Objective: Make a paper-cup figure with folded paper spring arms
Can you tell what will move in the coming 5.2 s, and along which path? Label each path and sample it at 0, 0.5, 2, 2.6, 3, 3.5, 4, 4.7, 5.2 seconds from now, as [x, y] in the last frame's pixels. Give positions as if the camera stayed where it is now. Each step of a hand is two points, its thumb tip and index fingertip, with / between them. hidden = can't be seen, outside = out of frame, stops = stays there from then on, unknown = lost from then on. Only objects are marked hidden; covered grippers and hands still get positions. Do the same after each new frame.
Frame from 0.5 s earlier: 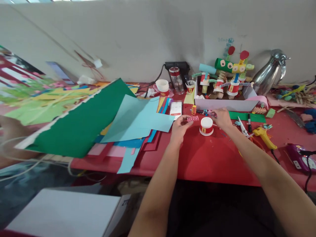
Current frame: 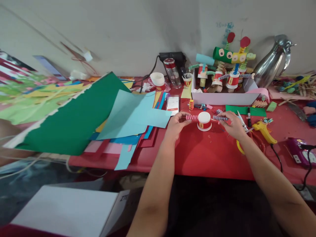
pink and red paper spring: [192, 117] [192, 118] [195, 115] [213, 116] [214, 117] [214, 116] [216, 114] [213, 118] [211, 118]
left hand: [192, 120]/[189, 116] [193, 121]/[190, 117] [197, 117]/[193, 112] [209, 118]/[206, 113] [211, 121]/[209, 110] [208, 119]/[205, 114] [205, 118]/[204, 113] [210, 122]/[209, 110] [210, 121]/[208, 113]
right hand: [220, 120]/[216, 118] [218, 121]/[213, 119] [218, 120]/[218, 113] [221, 118]/[220, 115] [218, 121]/[218, 117] [219, 120]/[220, 115] [224, 117]/[224, 112] [218, 121]/[217, 118] [217, 123]/[217, 117]

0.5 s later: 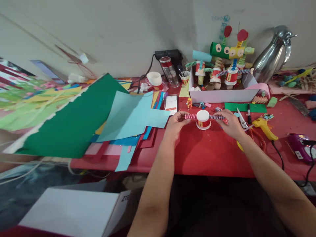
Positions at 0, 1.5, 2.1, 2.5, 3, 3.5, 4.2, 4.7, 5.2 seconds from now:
pink and red paper spring: [191, 117] [193, 113] [211, 114] [212, 116] [212, 114] [214, 112] [211, 116] [209, 116] [189, 111]
left hand: [192, 120]/[188, 116] [195, 116]/[191, 111] [207, 117]/[204, 111] [209, 120]/[206, 108] [206, 117]/[203, 112] [203, 116]/[202, 112] [207, 120]/[206, 108] [208, 119]/[206, 111] [192, 116]/[189, 108]
right hand: [216, 119]/[212, 117] [216, 118]/[217, 110] [219, 116]/[218, 112] [216, 119]/[216, 115] [218, 118]/[219, 113] [222, 115]/[222, 110] [217, 119]/[215, 116] [215, 121]/[215, 115] [219, 120]/[215, 115]

